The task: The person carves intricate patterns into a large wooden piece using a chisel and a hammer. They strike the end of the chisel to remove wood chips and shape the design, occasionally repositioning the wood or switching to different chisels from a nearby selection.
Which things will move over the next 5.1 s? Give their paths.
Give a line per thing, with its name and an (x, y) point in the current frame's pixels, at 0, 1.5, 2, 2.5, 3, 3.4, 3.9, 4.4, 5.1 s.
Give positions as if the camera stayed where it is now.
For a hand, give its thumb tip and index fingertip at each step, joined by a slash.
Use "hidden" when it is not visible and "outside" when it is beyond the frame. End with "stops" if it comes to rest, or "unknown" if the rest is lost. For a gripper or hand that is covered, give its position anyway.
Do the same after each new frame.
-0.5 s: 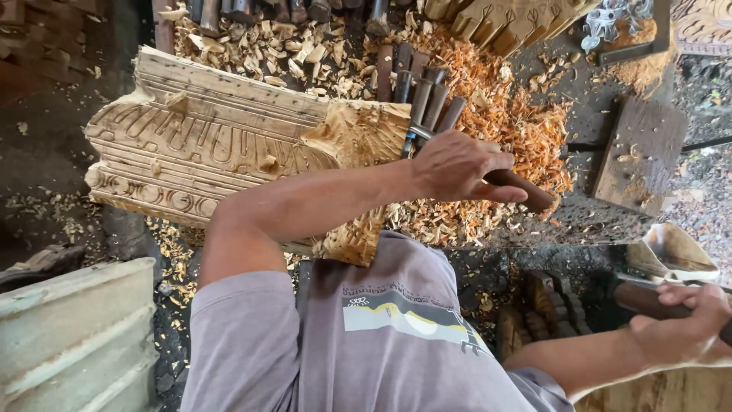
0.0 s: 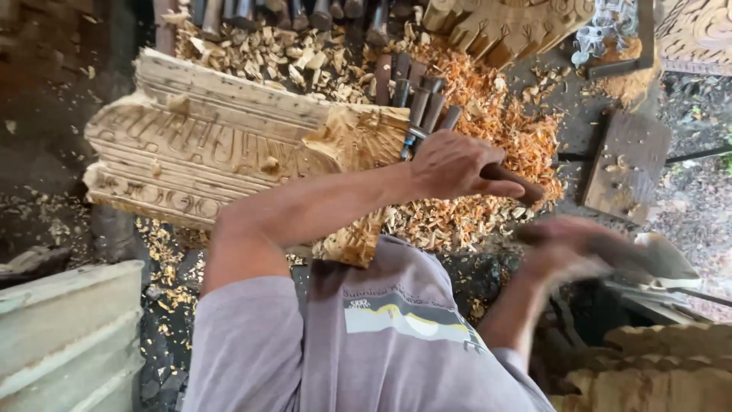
large carved wooden block: (252, 154) (270, 180) (259, 168) (259, 168) (259, 168) (259, 168) (259, 168) (259, 168) (268, 152)
claw hammer: (595, 246) (486, 173) (571, 160) (560, 192) (535, 211) (634, 339) (484, 245) (516, 231) (442, 57)
wooden-handled chisel: (489, 171) hidden (358, 194) (435, 218) (471, 219) (448, 206) (441, 184) (447, 152) (155, 149)
left hand: (510, 198)/(477, 177) (158, 163)/(159, 150) (356, 205)/(370, 192) (410, 211)/(437, 197) (474, 237)/(477, 213) (463, 243)/(440, 212) (467, 222)/(432, 192) (454, 141)/(434, 150) (145, 136)/(148, 143)
right hand: (567, 234)/(595, 224) (447, 187)/(459, 183) (515, 164)/(534, 161) (523, 183)/(541, 179) (495, 216)/(513, 204) (592, 282)/(597, 275) (553, 274)/(546, 272) (484, 223)/(494, 223) (402, 89)/(398, 69)

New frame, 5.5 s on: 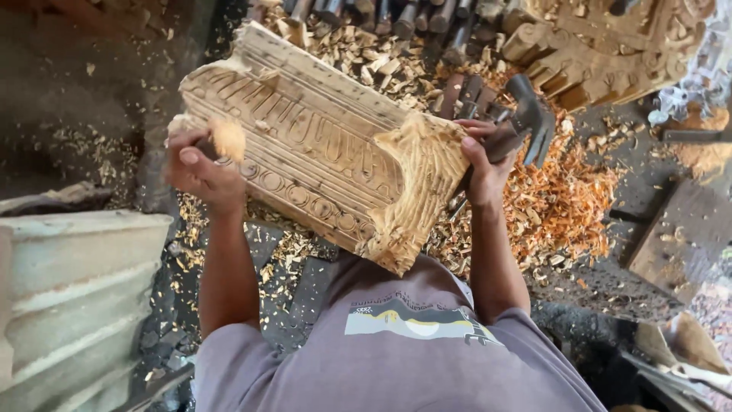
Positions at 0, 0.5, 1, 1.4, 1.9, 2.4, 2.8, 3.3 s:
large carved wooden block: (320, 149) (313, 159) (325, 181) (336, 174) (327, 163) (321, 138) (312, 138) (314, 132)
claw hammer: (512, 132) (503, 138) (507, 252) (506, 250) (494, 191) (433, 202) (414, 199) (398, 209)
wooden-handled chisel: (209, 149) (160, 170) (194, 120) (213, 155) (224, 153) (220, 94) (222, 111) (170, 224)
left hand: (185, 152)/(208, 140) (141, 187)/(174, 167) (171, 127)/(189, 117) (232, 145)/(234, 144) (240, 152)/(242, 144) (238, 100)/(243, 104) (240, 128)/(236, 126) (151, 228)/(165, 210)
right hand: (467, 144)/(473, 132) (460, 153)/(463, 140) (460, 244)/(464, 234) (466, 253)/(467, 221) (457, 216)/(448, 191) (404, 215)/(402, 196) (387, 208)/(389, 181) (368, 219)/(379, 180)

